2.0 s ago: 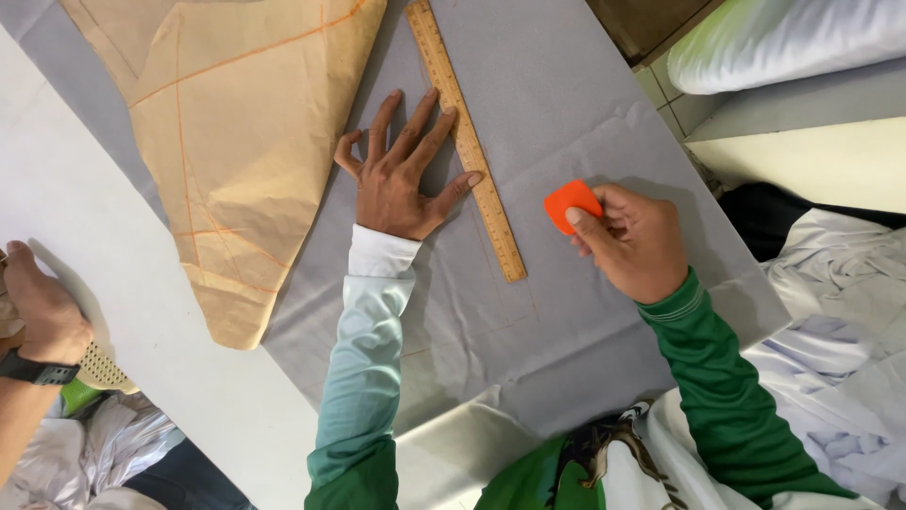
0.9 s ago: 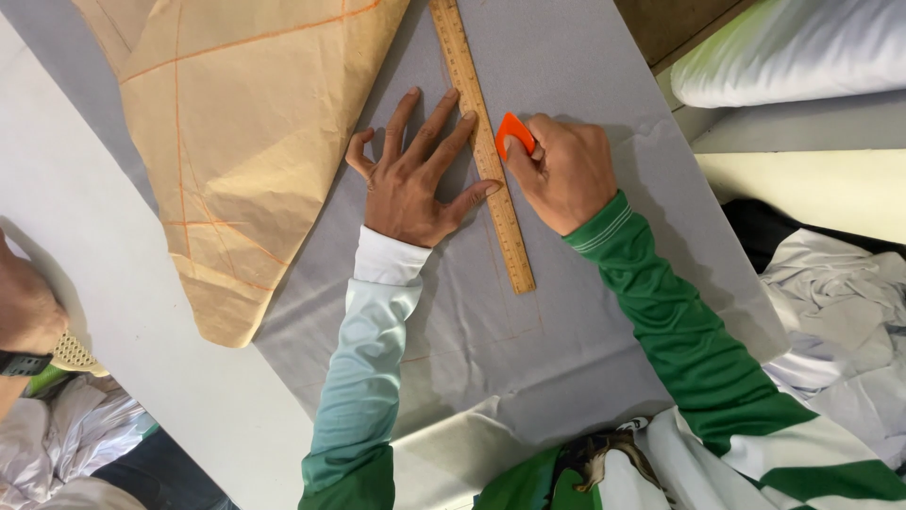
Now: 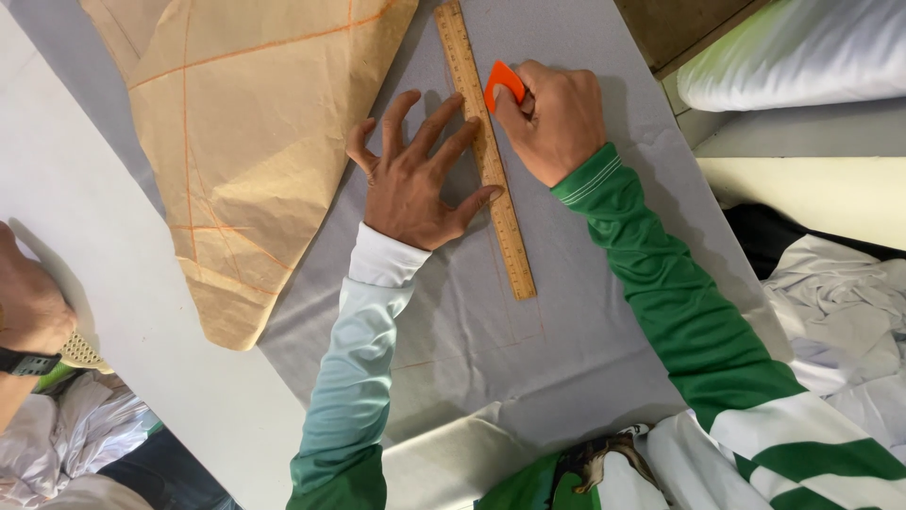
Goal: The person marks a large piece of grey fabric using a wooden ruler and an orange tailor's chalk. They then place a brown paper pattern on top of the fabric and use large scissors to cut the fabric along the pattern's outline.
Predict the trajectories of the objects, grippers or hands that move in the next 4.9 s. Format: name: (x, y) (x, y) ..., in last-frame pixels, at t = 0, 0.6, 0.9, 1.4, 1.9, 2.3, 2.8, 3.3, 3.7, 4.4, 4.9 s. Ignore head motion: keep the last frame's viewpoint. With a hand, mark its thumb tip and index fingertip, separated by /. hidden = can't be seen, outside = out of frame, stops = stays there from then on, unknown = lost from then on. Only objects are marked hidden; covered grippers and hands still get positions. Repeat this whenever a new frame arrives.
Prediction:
wooden ruler: (486, 150) (483, 150) (480, 147) (475, 143) (478, 144) (478, 147) (476, 145) (479, 156) (492, 155) outside (810, 236)
orange square tailor's chalk: (504, 86) (495, 54) (496, 47) (503, 41) (508, 27) (514, 21) outside (790, 168) outside outside (819, 233)
left hand: (502, 187)/(476, 126) (499, 188)/(474, 125) (496, 186)/(472, 123) (488, 187)/(473, 117) (488, 184)/(474, 115) (486, 185)/(472, 115) (485, 186)/(470, 116) (473, 191)/(475, 120) (505, 200)/(480, 211) outside outside
right hand: (503, 86)/(532, 114) (494, 52)/(522, 87) (499, 45)/(531, 80) (508, 40)/(532, 79) (517, 17)/(528, 63) (524, 9)/(543, 54) outside/(560, 8) outside outside outside (814, 226)/(821, 244)

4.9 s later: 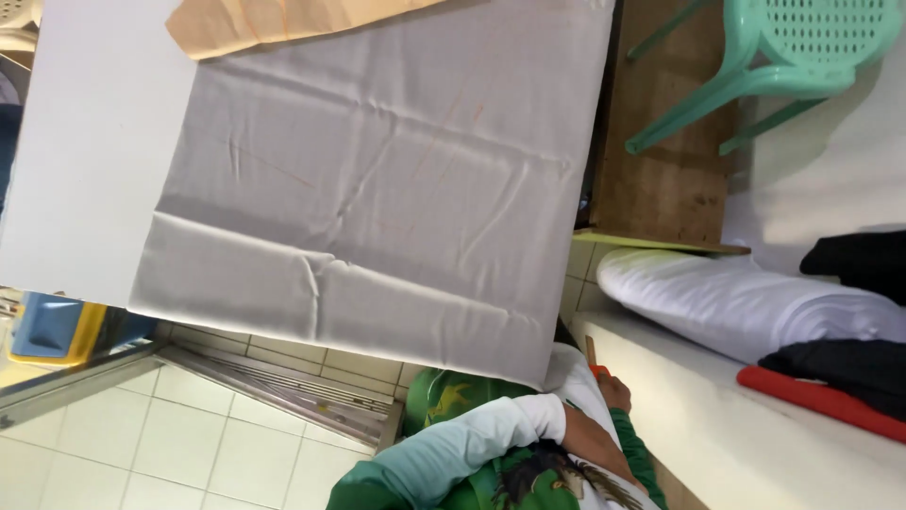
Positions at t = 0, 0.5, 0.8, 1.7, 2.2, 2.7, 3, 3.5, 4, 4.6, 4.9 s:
wooden ruler: (595, 371) (602, 294) (668, 268) (722, 117) outside outside outside outside outside outside outside
orange square tailor's chalk: (600, 373) (611, 295) (670, 265) (723, 110) outside outside outside outside outside outside outside
left hand: (621, 467)/(632, 477) (727, 343)/(712, 358) (769, 289)/(744, 305) (726, 147)/(736, 140) outside outside (468, 17)/(439, 33) (433, 130)/(405, 139) (462, 86)/(459, 87) outside outside
right hand: (601, 364)/(597, 383) (612, 288)/(617, 304) (667, 255)/(673, 271) (730, 100)/(721, 123) outside outside outside outside outside outside outside

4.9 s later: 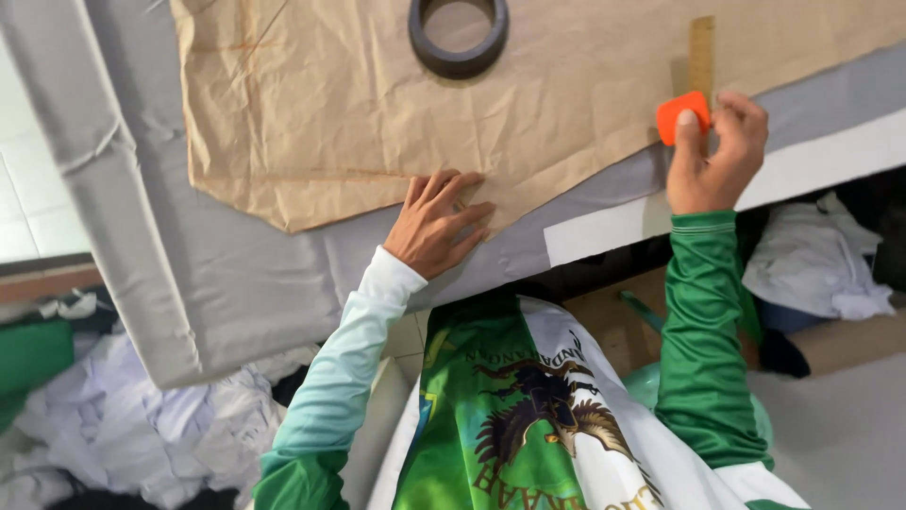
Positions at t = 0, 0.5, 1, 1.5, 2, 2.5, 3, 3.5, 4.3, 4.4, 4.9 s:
wooden ruler: (699, 111) (687, 180) (687, 180) (687, 180) (687, 180) (714, 174) (786, 163) outside outside outside outside
orange square tailor's chalk: (684, 118) (501, 259) (488, 248) (500, 322) (613, 307) (682, 281) (799, 188) outside outside outside outside
large grey fabric: (425, 135) (425, 135) (425, 135) (425, 135) (425, 135) (425, 135) (425, 135) (641, 33) outside outside outside
left hand: (487, 228)/(489, 212) (479, 238)/(490, 220) (477, 240)/(486, 226) (476, 236)/(479, 228) (614, 304)/(620, 325) (697, 270)/(694, 287) (799, 157)/(804, 197) outside outside outside outside
right hand: (694, 118)/(700, 137) (510, 256)/(508, 283) (487, 245)/(488, 278) (502, 326)/(494, 355) (609, 319)/(642, 352) (715, 260)/(719, 257) (889, 233)/(852, 218) outside outside outside outside

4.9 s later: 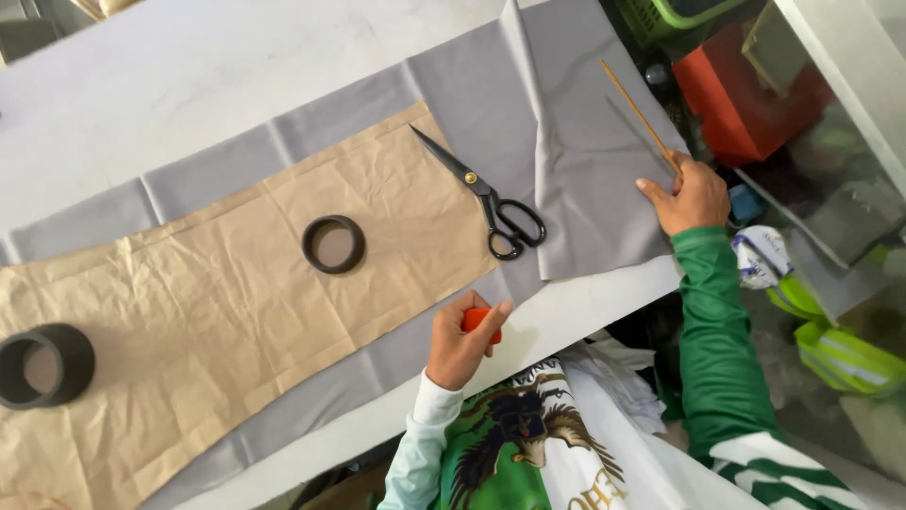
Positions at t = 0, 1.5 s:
wooden ruler: (648, 127) (625, 108)
orange square tailor's chalk: (481, 324) (574, 196)
large grey fabric: (311, 269) (338, 267)
left hand: (510, 305)/(496, 328) (578, 203)/(577, 171)
right hand: (643, 184)/(669, 158) (651, 165)/(661, 124)

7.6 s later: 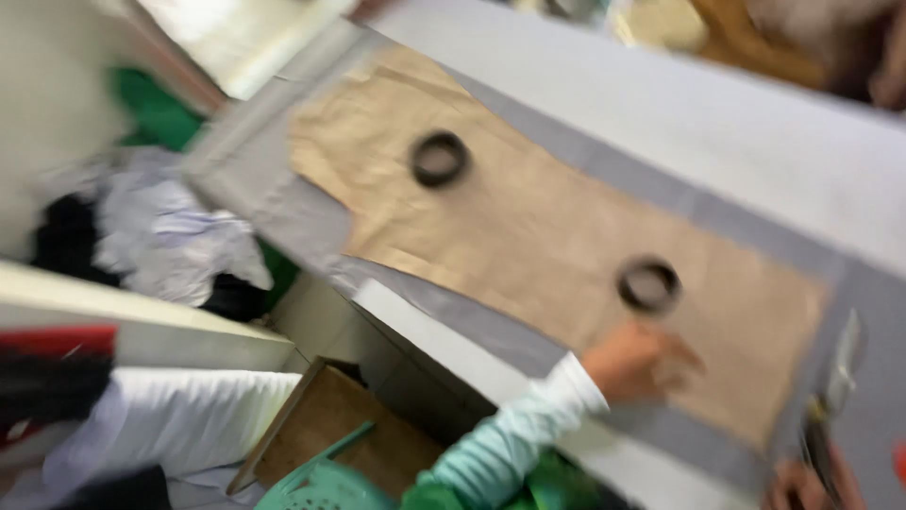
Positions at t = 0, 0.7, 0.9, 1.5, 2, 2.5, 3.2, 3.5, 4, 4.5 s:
large black scissors: (825, 411) outside outside outside outside outside outside outside (732, 502) (741, 479)
left hand: (685, 383)/(702, 372) (750, 422)/(782, 386) (762, 417)/(770, 377) (752, 414)/(804, 341) (742, 426)/(801, 340) (753, 429)/(803, 341) (750, 435)/(799, 338) stops
right hand: (829, 443)/outside outside outside outside outside outside outside outside outside outside/(746, 500)

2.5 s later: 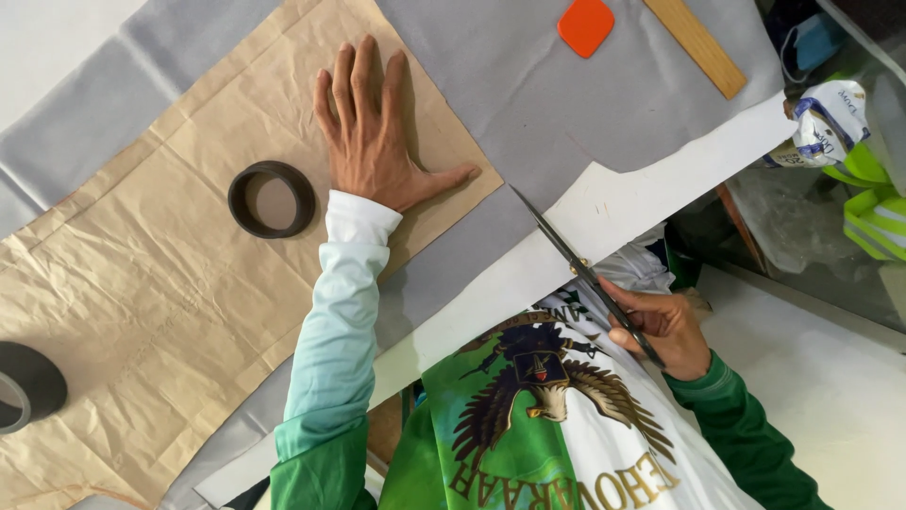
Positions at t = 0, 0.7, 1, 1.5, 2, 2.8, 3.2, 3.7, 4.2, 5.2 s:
large black scissors: (585, 272) (569, 261) (551, 240) (540, 226) (523, 209) (504, 179) (492, 162) (489, 159) (473, 138) (451, 99)
left hand: (483, 167)/(401, 52) (489, 170)/(397, 49) (488, 172)/(396, 50) (490, 173)/(399, 49) (490, 174)/(399, 49) (493, 176)/(400, 49) (490, 173)/(393, 47) (370, 72)/(362, 14) (389, 75)/(358, 4) (389, 70)/(356, 3)
right hand: (609, 335)/(607, 281) (591, 323)/(592, 267) (573, 302)/(572, 246) (557, 289)/(556, 232) (542, 274)/(542, 216) (523, 252)/(526, 194) (512, 232)/(512, 177) (509, 229)/(509, 172) (493, 217)/(498, 158) (476, 169)/(471, 113)

